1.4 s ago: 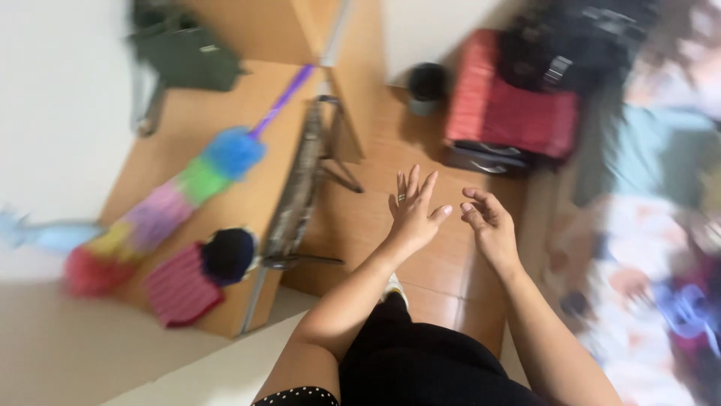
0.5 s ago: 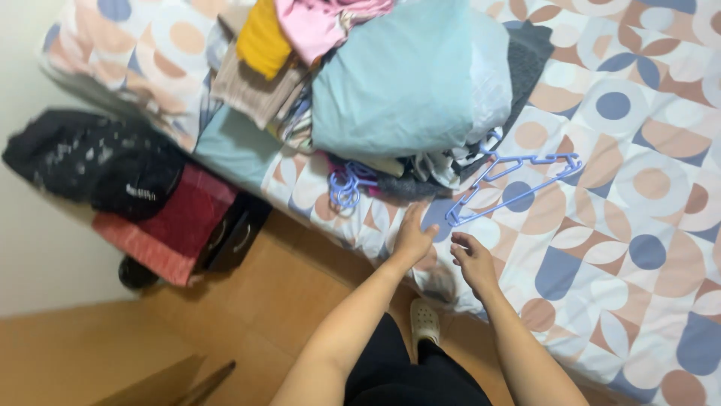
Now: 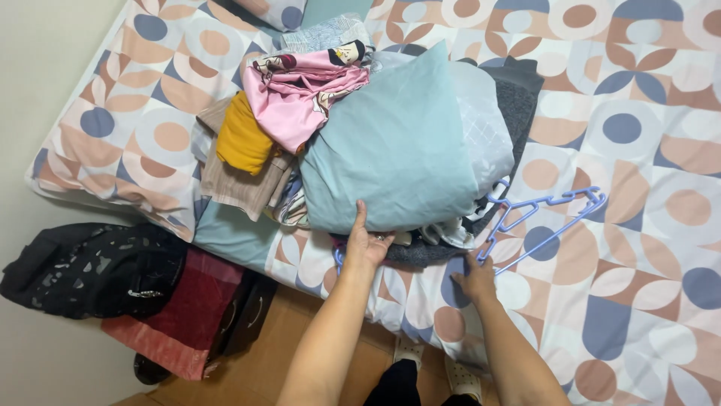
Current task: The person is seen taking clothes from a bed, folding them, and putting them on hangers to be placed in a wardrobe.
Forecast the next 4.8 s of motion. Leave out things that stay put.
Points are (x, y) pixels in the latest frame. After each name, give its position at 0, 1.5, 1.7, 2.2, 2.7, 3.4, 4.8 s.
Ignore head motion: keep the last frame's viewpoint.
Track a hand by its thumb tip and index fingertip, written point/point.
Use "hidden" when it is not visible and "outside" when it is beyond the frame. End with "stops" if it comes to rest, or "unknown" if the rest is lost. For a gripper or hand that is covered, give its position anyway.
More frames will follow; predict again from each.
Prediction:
light blue plastic hanger: (539, 226) outside (651, 194) (423, 146) (409, 5) outside outside
teal folded cloth bundle: (389, 147) (664, 190) (605, 193) stops
pink cartoon-print shirt: (299, 96) (299, 96) (299, 96) (310, 86) (365, 125) (527, 210) (573, 233)
left hand: (361, 202)/(374, 208) (545, 244)/(527, 225) (429, 203)/(413, 186) (314, 111)/(309, 104) (252, 56)/(275, 51) (425, 137)/(427, 137) (523, 271)/(528, 235)
right hand: (453, 275)/(468, 252) (661, 281)/(690, 274) (591, 259)/(601, 239) (410, 209)/(417, 193) (399, 115)/(404, 99) (648, 239)/(654, 237) (641, 247)/(652, 242)

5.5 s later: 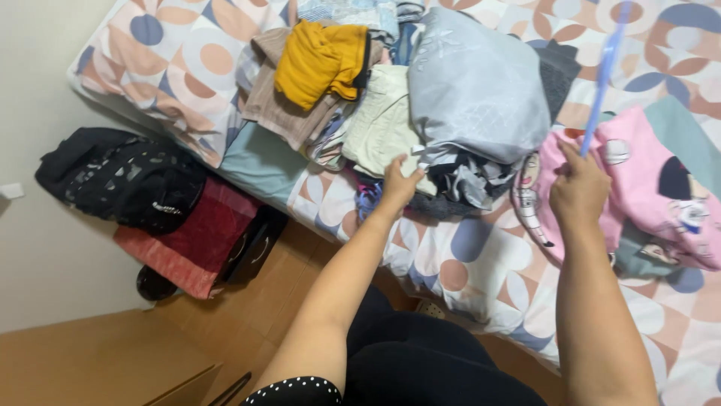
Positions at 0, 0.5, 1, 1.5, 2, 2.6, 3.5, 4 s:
light blue plastic hanger: (606, 73) (442, 78) (428, 96) (480, 102) (511, 194) (635, 229) (716, 230) (666, 251)
yellow and black jersey: (322, 62) (328, 69) (363, 104) (388, 111) (479, 136) (545, 191) (581, 223) (581, 223)
brown plaid garment: (287, 107) (287, 107) (287, 107) (313, 68) stops
light khaki shorts: (381, 124) (381, 124) (381, 124) (381, 124) (381, 124) (388, 131) (486, 158) (503, 159)
left hand: (424, 176)/(411, 159) (313, 93)/(271, 92) (364, 157)/(370, 132) (300, 75)/(283, 71) (317, 111)/(304, 89) (368, 134)/(363, 135) (475, 270)/(490, 249) (513, 215)/(524, 197)
right hand: (570, 170)/(562, 142) (408, 145)/(418, 131) (377, 136)/(384, 136) (421, 132)/(427, 133) (517, 161)/(524, 161) (579, 218)/(590, 219) (633, 271)/(631, 259) (623, 287)/(638, 299)

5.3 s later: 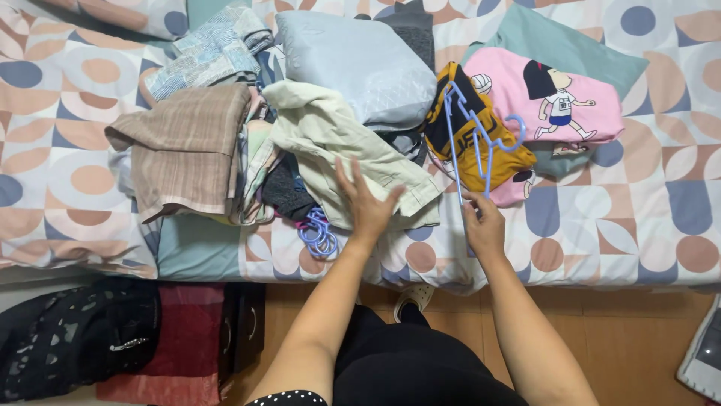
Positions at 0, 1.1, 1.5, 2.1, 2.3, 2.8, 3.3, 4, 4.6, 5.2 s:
light blue plastic hanger: (473, 141) (449, 155) outside outside outside (673, 151) (558, 232) (506, 267) (491, 307) (530, 279)
light khaki shorts: (349, 156) (354, 276) (510, 241) (648, 370) (626, 330) (532, 228) (507, 202) (464, 218) (459, 219) (474, 220)
left hand: (398, 186)/(346, 158) (421, 1)/outside (493, 108)/outside (576, 188)/(573, 141) (559, 134)/(552, 108) (422, 210)/(398, 185) (413, 244)/(403, 232) (369, 229)/(370, 224) (373, 255)/(375, 258) (447, 294)/(437, 288)
right hand: (464, 206)/(467, 196) (412, 256)/(447, 205) (711, 273)/(709, 260) outside outside (655, 227)/(674, 233) (546, 288)/(548, 286) (500, 316)/(502, 311) (475, 348)/(478, 344) (566, 350)/(567, 340)

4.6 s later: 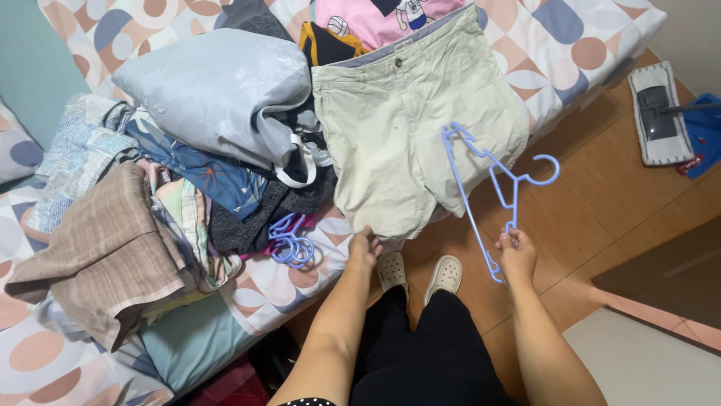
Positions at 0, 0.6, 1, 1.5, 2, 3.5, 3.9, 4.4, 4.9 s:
light blue plastic hanger: (490, 192) (503, 145) (507, 113) (487, 99) (486, 91) (468, 128) (465, 132) (466, 102) (453, 81)
light khaki shorts: (415, 130) (409, 130) (408, 127) (451, 101) (447, 102) (420, 107) (424, 101) (424, 98) (421, 110)
left hand: (368, 225)/(371, 227) (450, 212)/(439, 215) (471, 198)/(462, 203) (490, 113)/(500, 107) (460, 81)/(481, 63) (455, 137)/(443, 134) (462, 126)/(458, 111) (430, 98)/(420, 97) (473, 112)/(468, 109)
right hand: (501, 233)/(502, 229) (569, 179)/(565, 171) (587, 110)/(575, 106) (555, 91)/(546, 93) (554, 88)/(546, 90) (528, 103)/(521, 102) (525, 105)/(517, 105) (537, 85)/(528, 85) (517, 58)/(514, 61)

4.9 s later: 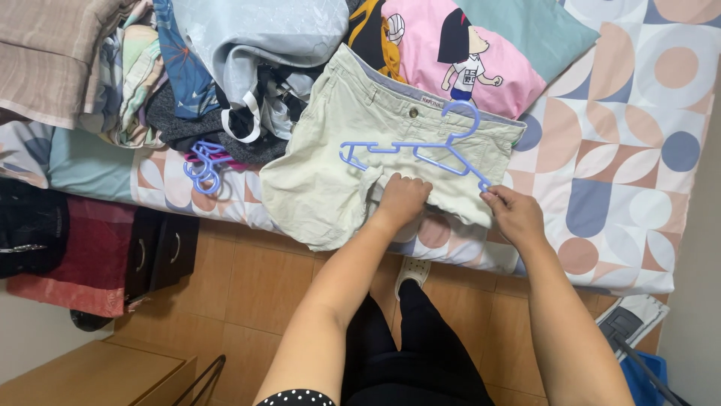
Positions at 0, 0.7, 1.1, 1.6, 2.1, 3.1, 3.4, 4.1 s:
light blue plastic hanger: (422, 160) (426, 154) (418, 156) (428, 164) (434, 163) (445, 195) (461, 192) (555, 104)
light khaki shorts: (385, 156) (387, 152) (384, 149) (385, 147) (389, 151) (392, 161) (395, 161) (385, 172)
left hand: (422, 199)/(422, 193) (423, 200)/(422, 181) (378, 190)/(364, 175) (291, 173)/(254, 148) (287, 197)/(276, 192) (391, 207)/(374, 193) (371, 221)/(371, 212) (446, 246)/(434, 192)
right hand: (483, 196)/(485, 195) (481, 178)/(491, 188) (466, 178)/(479, 190) (475, 192)/(481, 206) (480, 196)/(488, 210) (484, 237)/(486, 246) (492, 238)/(496, 247) (505, 172)/(529, 153)

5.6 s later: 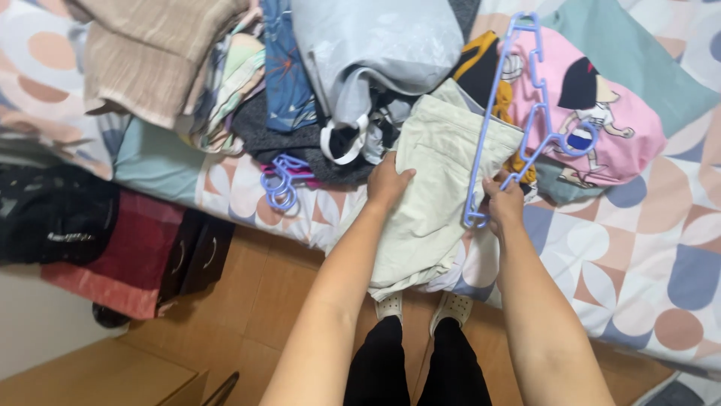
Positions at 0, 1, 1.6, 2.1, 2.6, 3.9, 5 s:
light blue plastic hanger: (513, 124) (660, 160) outside outside outside outside (713, 370)
light khaki shorts: (434, 192) (500, 226) outside outside outside outside outside
left hand: (413, 172)/(395, 153) (485, 185)/(488, 153) outside outside outside unknown
right hand: (484, 179)/(490, 167) (560, 244)/(565, 219) outside outside outside outside outside

